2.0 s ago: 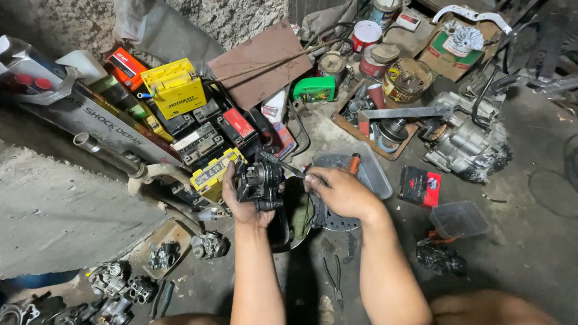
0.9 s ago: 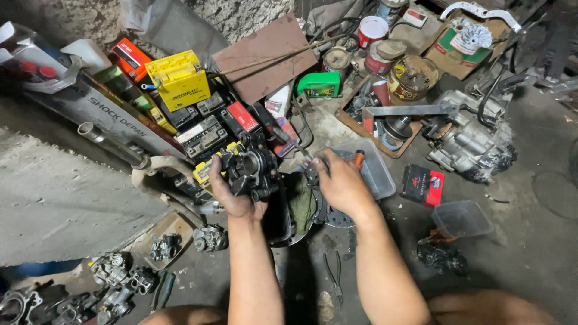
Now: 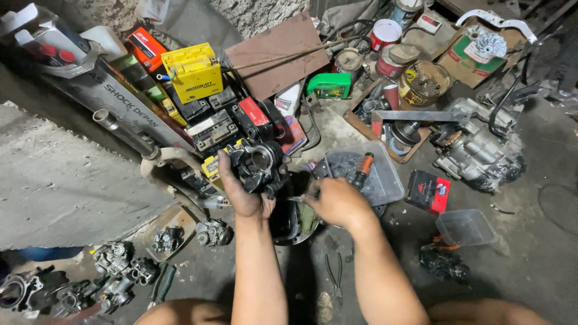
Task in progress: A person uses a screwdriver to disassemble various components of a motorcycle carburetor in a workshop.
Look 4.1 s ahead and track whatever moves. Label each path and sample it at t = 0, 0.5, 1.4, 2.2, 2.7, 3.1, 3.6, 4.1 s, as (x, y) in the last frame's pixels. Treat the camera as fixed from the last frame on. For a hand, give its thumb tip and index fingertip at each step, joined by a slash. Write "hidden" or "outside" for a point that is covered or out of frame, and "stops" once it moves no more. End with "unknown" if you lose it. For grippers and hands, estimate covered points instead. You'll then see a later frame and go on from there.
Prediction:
black metal brake caliper: (258, 165) (259, 163) (257, 162) (262, 163) (269, 161) (268, 161) (291, 170) (290, 171)
green-handled toothbrush: (307, 197) (315, 180) (310, 178) (311, 181) (310, 179) (311, 178) (319, 177) (320, 176)
left hand: (219, 152)/(257, 145) (226, 147)/(252, 138) (219, 149)/(247, 139) (227, 148)/(255, 141) (231, 148)/(252, 146) (235, 148)/(246, 143) (256, 156)/(288, 147) (256, 158)/(287, 154)
right hand: (309, 196)/(312, 198) (329, 180)/(326, 182) (325, 179)/(323, 177) (326, 179)/(323, 176) (324, 180)/(320, 179) (326, 176)/(323, 178) (328, 176)/(327, 174) (333, 175)/(331, 173)

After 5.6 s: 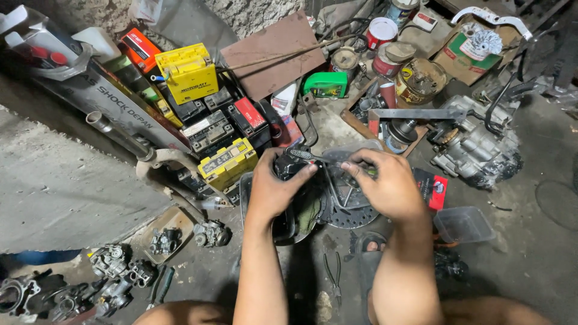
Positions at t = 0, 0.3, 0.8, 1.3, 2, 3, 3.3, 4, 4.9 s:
green-handled toothbrush: (332, 162) (332, 164) (325, 165) (324, 165) (336, 166) (337, 171) (328, 169) (315, 164) (329, 161)
left hand: (316, 170)/(289, 155) (319, 170)/(279, 140) (317, 173)/(288, 142) (319, 173)/(286, 136) (316, 183)/(281, 140) (298, 177)/(267, 139) (298, 180)/(266, 137) (302, 179)/(272, 137) (291, 171)/(265, 135)
right hand: (346, 163)/(346, 161) (348, 163)/(347, 163) (339, 166)/(340, 165) (341, 167)/(339, 165) (351, 168)/(351, 165) (355, 171)/(352, 170) (343, 171)/(341, 168) (328, 165)/(327, 163) (349, 162)/(347, 160)

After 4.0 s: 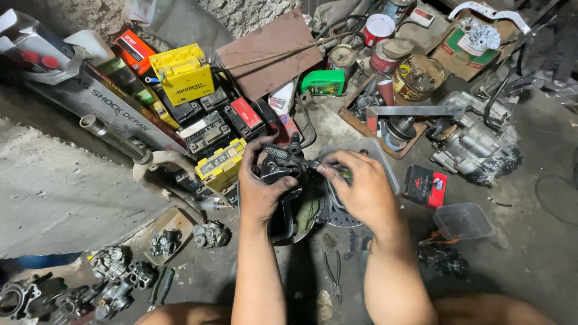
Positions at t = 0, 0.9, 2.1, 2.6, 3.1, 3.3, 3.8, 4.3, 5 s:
black metal brake caliper: (281, 164) (276, 166) (256, 169) (234, 159) (244, 162) (238, 167) (243, 170) (247, 167) (252, 165)
green-handled toothbrush: (311, 163) (325, 161) (325, 170) (289, 202) (289, 200) (304, 179) (296, 180) (303, 178) (302, 174)
left hand: (298, 179)/(267, 137) (287, 171)/(260, 136) (222, 155)/(259, 152) (187, 155)/(234, 134) (212, 146)/(250, 140) (200, 155)/(241, 141) (221, 158)/(249, 145) (222, 153)/(250, 145) (223, 136)/(253, 132)
right hand: (323, 165)/(323, 163) (345, 161)/(343, 159) (341, 169)/(337, 169) (293, 205)/(300, 205) (293, 199)/(297, 198) (307, 180)/(308, 179) (307, 180)/(304, 181) (317, 178)/(316, 174) (310, 176)/(310, 177)

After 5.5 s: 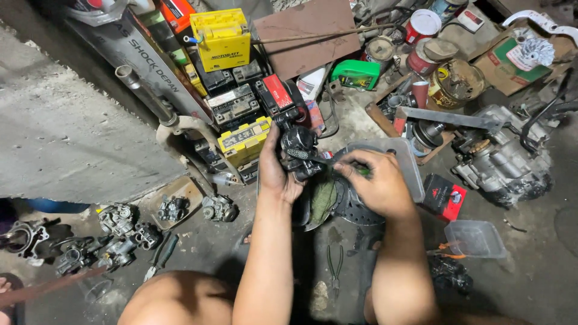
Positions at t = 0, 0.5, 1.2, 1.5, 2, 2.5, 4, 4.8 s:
black metal brake caliper: (298, 146) (299, 147) (292, 148) (292, 148) (300, 154) (291, 153) (293, 148) (280, 147)
green-handled toothbrush: (329, 162) (330, 161) (339, 164) (335, 162) (336, 153) (339, 160) (318, 152) (314, 156)
left hand: (278, 123)/(303, 124) (274, 120)/(303, 122) (270, 126)/(296, 129) (274, 118)/(302, 123) (279, 124)/(309, 131) (273, 128)/(301, 129) (282, 130)/(305, 121) (275, 138)/(292, 130)
right hand: (338, 163)/(335, 162) (343, 163)/(339, 164) (348, 165)/(346, 164) (345, 163)/(343, 161) (343, 155)/(339, 159) (352, 163)/(349, 163) (326, 159)/(322, 161) (326, 163)/(319, 169)

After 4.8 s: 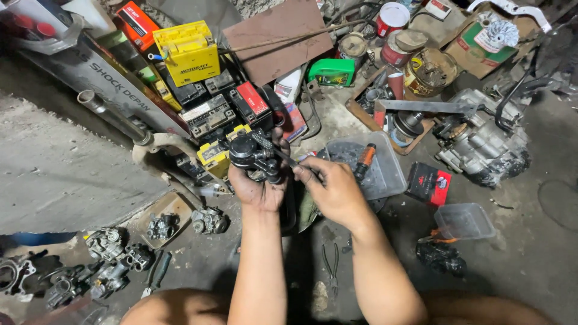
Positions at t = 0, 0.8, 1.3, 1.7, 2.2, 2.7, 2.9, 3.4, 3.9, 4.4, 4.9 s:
black metal brake caliper: (254, 154) (258, 155) (262, 158) (271, 161) (256, 159) (247, 162) (253, 162) (251, 161) (255, 160) (273, 148) (285, 156)
green-handled toothbrush: (288, 160) (288, 160) (309, 170) (320, 168) (295, 165) (306, 174) (301, 170) (319, 169) (317, 169) (299, 153) (319, 167)
left hand: (248, 147)/(264, 136) (249, 146)/(273, 134) (251, 145)/(269, 136) (263, 144)/(282, 136) (247, 149)/(269, 137) (237, 151)/(257, 137) (244, 149)/(263, 138) (245, 151)/(263, 139) (254, 150)/(274, 138) (269, 142)/(294, 139) (279, 146)/(309, 141)
right hand: (300, 166)/(294, 173) (294, 165)/(293, 170) (327, 171)/(322, 183) (335, 171)/(330, 171) (306, 169)/(298, 177) (324, 178)/(321, 180) (313, 171)/(307, 176) (337, 168)/(334, 172) (332, 168)/(326, 172) (310, 158)/(300, 161) (325, 163)/(321, 186)

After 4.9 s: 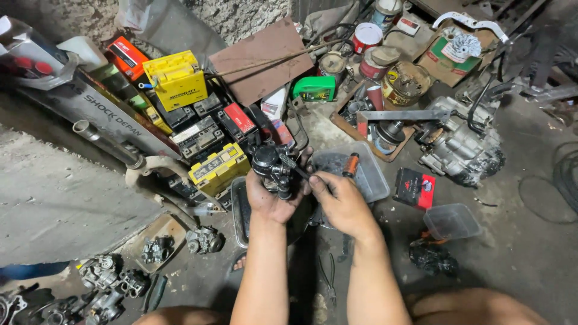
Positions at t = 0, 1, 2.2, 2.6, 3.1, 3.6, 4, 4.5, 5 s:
black metal brake caliper: (273, 168) (284, 174) (282, 175) (282, 175) (286, 175) (290, 173) (293, 174) (296, 176) (301, 187)
green-handled toothbrush: (304, 175) (310, 182) (322, 183) (322, 187) (323, 184) (318, 180) (322, 178) (324, 178) (331, 176)
left hand: (266, 159)/(294, 152) (273, 156)/(295, 151) (274, 149)/(295, 157) (269, 159)/(278, 159) (275, 157)/(282, 157) (264, 163)/(267, 161) (268, 165)/(270, 162) (286, 156)/(288, 157) (286, 170)/(287, 165)
right hand: (309, 172)/(307, 193) (312, 181)/(308, 197) (327, 175)/(320, 184) (329, 181)/(322, 188) (325, 179)/(318, 187) (321, 174)/(316, 185) (327, 173)/(324, 187) (332, 174)/(326, 179) (338, 172)/(331, 176)

